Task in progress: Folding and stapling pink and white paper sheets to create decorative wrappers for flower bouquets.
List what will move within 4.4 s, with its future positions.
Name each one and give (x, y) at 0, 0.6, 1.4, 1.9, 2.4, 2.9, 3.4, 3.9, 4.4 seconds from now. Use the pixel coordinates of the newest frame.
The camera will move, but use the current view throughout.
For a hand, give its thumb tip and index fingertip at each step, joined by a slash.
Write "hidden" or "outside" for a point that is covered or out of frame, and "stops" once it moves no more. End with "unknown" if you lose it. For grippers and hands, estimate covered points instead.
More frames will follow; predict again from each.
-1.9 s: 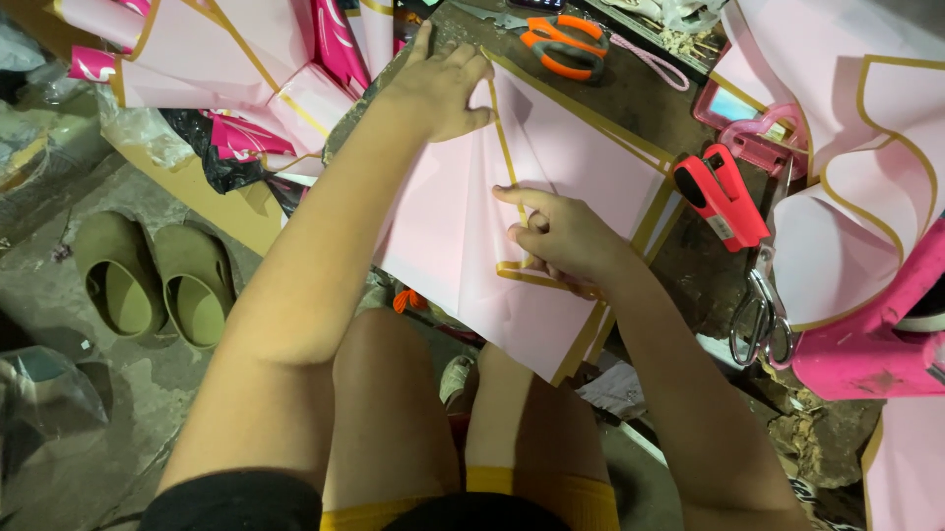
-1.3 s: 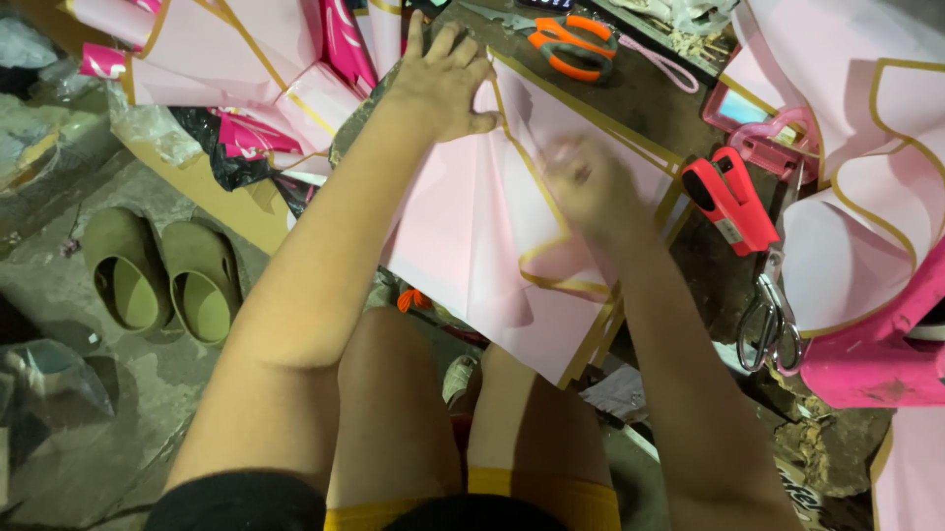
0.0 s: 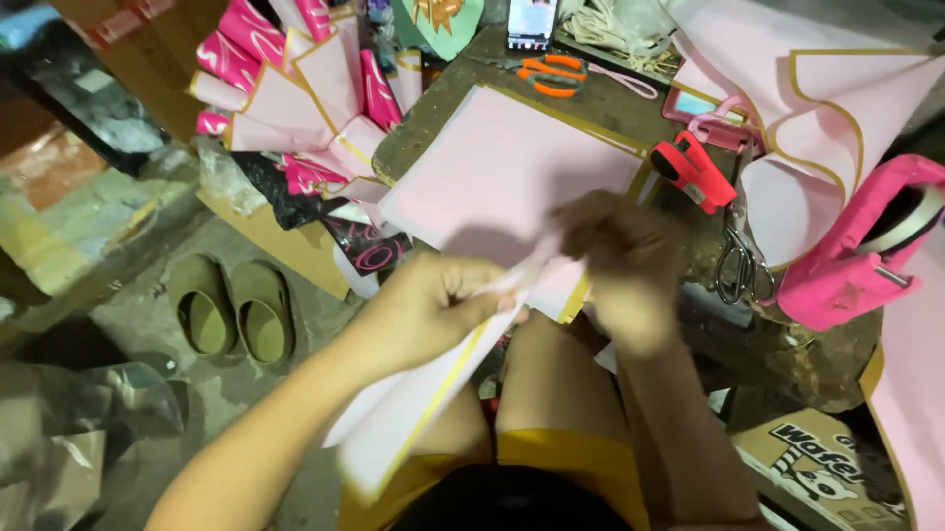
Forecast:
pink gold-edged paper sheet: (436, 369) (387, 435) (401, 402) (411, 397) (409, 392) (396, 400) (399, 384) (354, 375) (351, 374)
red stapler: (694, 171) (694, 171) (694, 171) (694, 171) (694, 171) (694, 171) (694, 171) (659, 169) (528, 299)
left hand: (506, 300)/(526, 295) (480, 357)/(505, 339) (490, 319)/(486, 291) (490, 313)/(481, 278) (499, 316)/(506, 303) (491, 316)/(493, 287) (483, 316)/(483, 309) (473, 306)/(452, 264) (495, 308)/(490, 271)
right hand: (572, 230)/(561, 240) (495, 306)/(516, 266) (494, 306)/(493, 291) (514, 283)/(547, 253) (502, 285)/(513, 276) (500, 287)/(498, 295) (517, 264)/(516, 270) (665, 165)/(636, 147) (537, 273)/(512, 284)

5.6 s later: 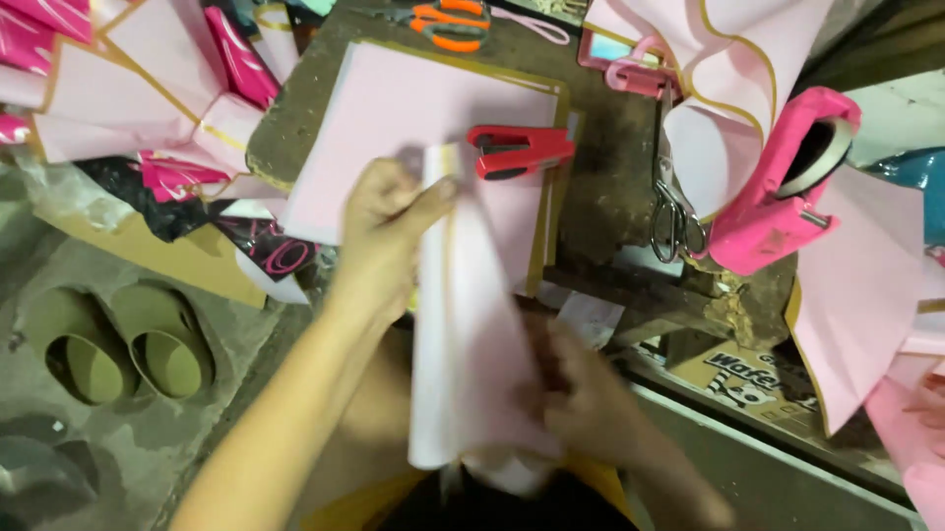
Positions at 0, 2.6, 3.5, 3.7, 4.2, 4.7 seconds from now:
pink gold-edged paper sheet: (421, 118) (421, 118) (421, 118) (421, 118) (421, 118) (425, 172)
red stapler: (520, 150) (520, 150) (520, 150) (517, 152) (572, 67) (591, 94)
left hand: (454, 186)/(421, 192) (425, 371)/(428, 370) (406, 356)/(409, 358) (414, 361)/(419, 360) (397, 341)/(401, 337) (319, 206)/(289, 191)
right hand: (533, 390)/(518, 338) outside (450, 9)/outside (490, 166)/(451, 107) (549, 78)/(575, 43) (479, 138)/(474, 112)

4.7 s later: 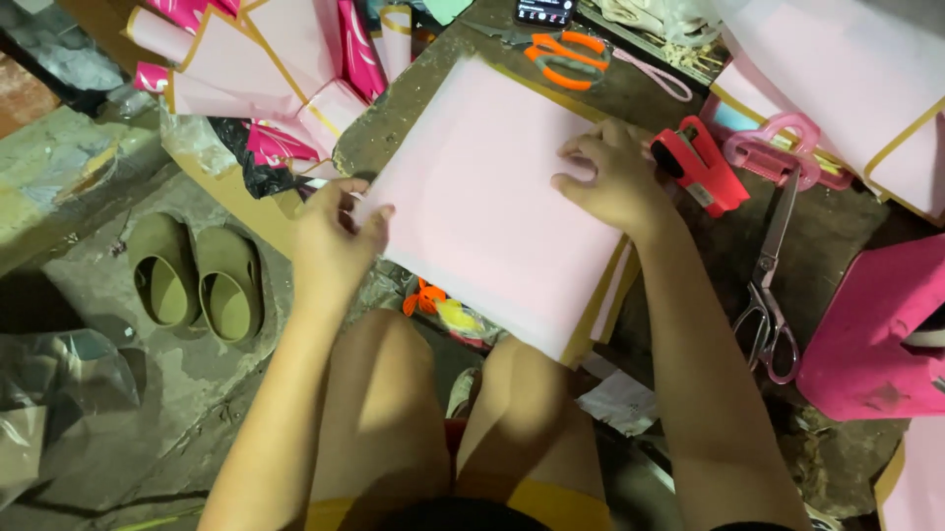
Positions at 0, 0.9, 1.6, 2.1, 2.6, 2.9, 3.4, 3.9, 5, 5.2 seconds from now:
pink gold-edged paper sheet: (499, 207) (513, 210) (498, 210) (512, 203) (505, 215) (498, 211) (487, 204) (510, 212) (523, 217) (522, 217)
left hand: (389, 215)/(366, 194) (514, 212)/(494, 220) (428, 208)/(416, 214) (552, 224)/(539, 215) (494, 145)/(494, 133) (447, 191)/(403, 162) (369, 200)/(366, 198) (500, 203)/(483, 207) (494, 147)/(489, 97) (494, 148)/(488, 98)
right hand: (564, 181)/(566, 155) (550, 192)/(530, 143) (550, 196)/(534, 163) (547, 201)/(530, 160) (543, 208)/(535, 163) (540, 215)/(536, 169) (538, 215)/(533, 171) (544, 198)/(539, 178) (545, 204)/(569, 203) (544, 206)/(569, 203)

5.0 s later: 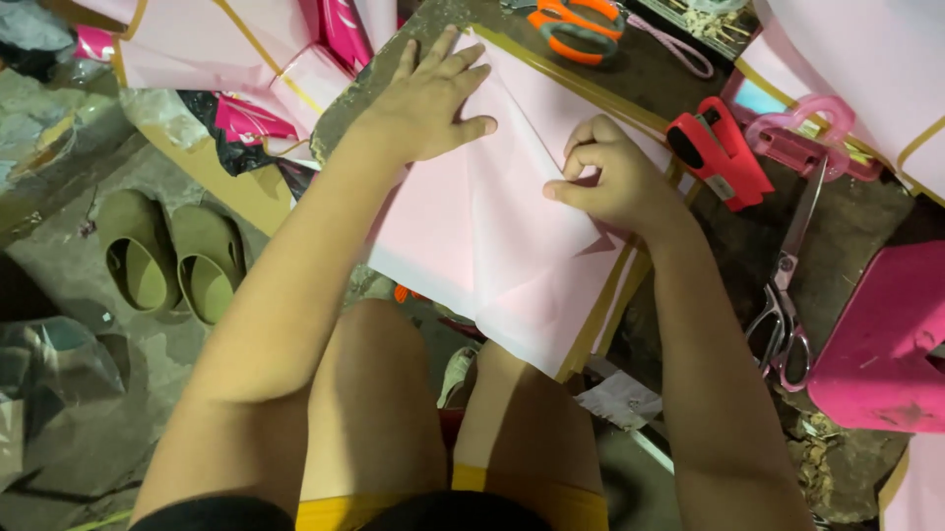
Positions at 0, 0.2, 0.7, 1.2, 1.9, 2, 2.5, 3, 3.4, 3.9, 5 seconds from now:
pink gold-edged paper sheet: (524, 207) (523, 206) (533, 205) (534, 206) (530, 210) (532, 214) (521, 214) (513, 214) (512, 218) (531, 215) outside
left hand: (493, 126)/(486, 65) (492, 127)/(486, 67) (493, 127)/(489, 68) (496, 124)/(484, 72) (495, 131)/(483, 53) (495, 133)/(482, 52) (489, 139)/(470, 60) (487, 101)/(480, 40) (496, 98)/(474, 57) (498, 102)/(474, 44) (482, 487)/(501, 486)
right hand: (549, 192)/(576, 193) (548, 195)/(576, 193) (601, 153)/(634, 136) (605, 159)/(633, 142) (572, 169)/(591, 127) (559, 183)/(563, 170) (531, 225)/(521, 193) (516, 232)/(506, 196) (514, 234)/(506, 202) (529, 165)/(552, 177) (527, 391)/(536, 414)

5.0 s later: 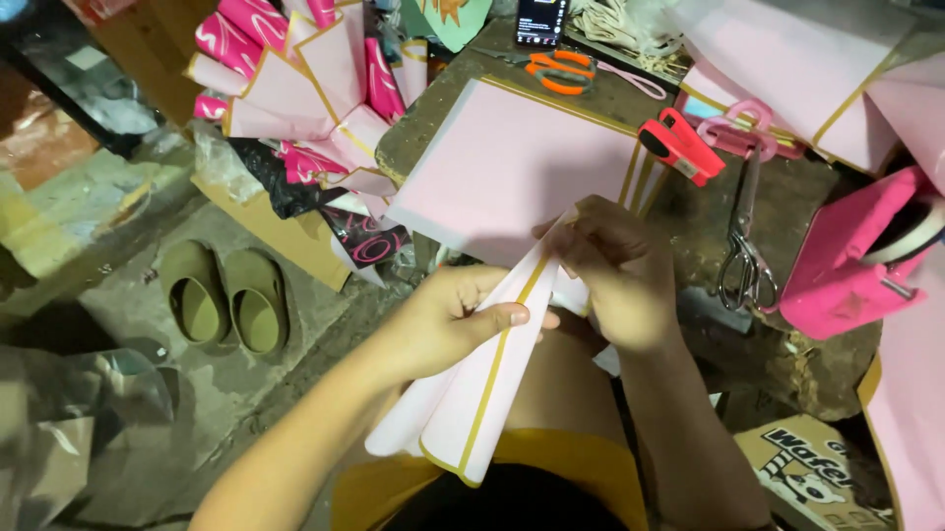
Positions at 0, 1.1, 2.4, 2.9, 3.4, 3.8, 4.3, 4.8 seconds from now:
pink gold-edged paper sheet: (480, 369) (446, 413) (442, 395) (397, 351) (374, 375) (369, 374) (379, 372) (547, 333)
red stapler: (681, 146) (681, 146) (681, 146) (659, 128) (566, 257) (548, 283) (535, 258) (681, 192)
left hand: (534, 309)/(547, 308) (506, 331)/(507, 327) (510, 314)/(508, 306) (483, 283)/(479, 262) (511, 294)/(499, 241) (505, 307)/(508, 253) (509, 282)/(505, 243) (575, 241)/(555, 211)
right hand: (558, 231)/(565, 255) (509, 285)/(522, 301) (513, 284)/(516, 295) (637, 142)/(679, 125) (570, 242)/(548, 251) (556, 262)/(545, 260) (555, 240)/(549, 239) (586, 330)/(597, 307)

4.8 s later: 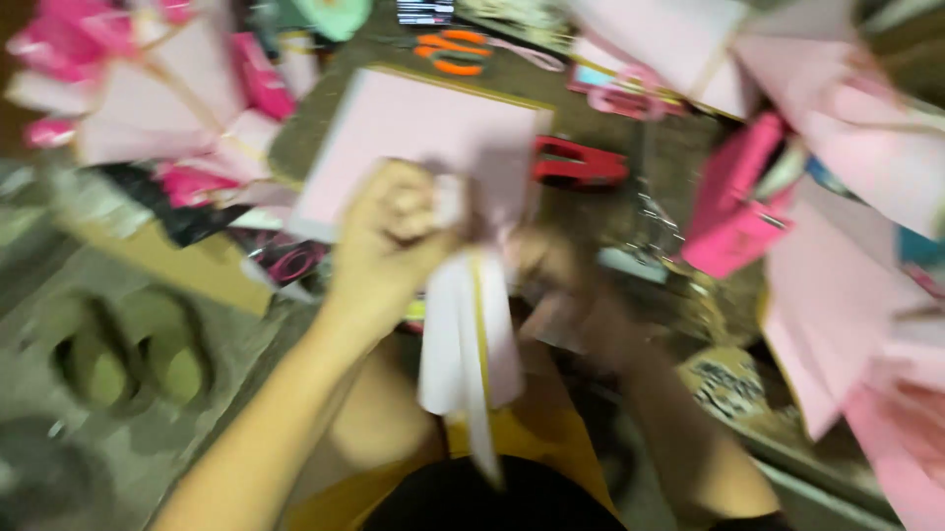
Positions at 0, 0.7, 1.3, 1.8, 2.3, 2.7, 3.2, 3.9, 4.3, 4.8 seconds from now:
pink gold-edged paper sheet: (468, 324) (767, 231) (914, 184) (898, 172) (848, 131) (749, 72) (749, 72) hidden hidden hidden
pink gold-edged paper sheet: (428, 148) (428, 148) (428, 148) (428, 148) (428, 148) (428, 148) (415, 176) (447, 192) (453, 203) (442, 205)
left hand: (474, 228)/(448, 200) (373, 331)/(346, 282) (394, 376)/(388, 362) (393, 369)/(391, 357) (391, 370)/(390, 358) (342, 312)/(338, 307) (326, 210)/(285, 203) (430, 204)/(420, 205) (452, 182)/(444, 185) (397, 136)/(392, 113)

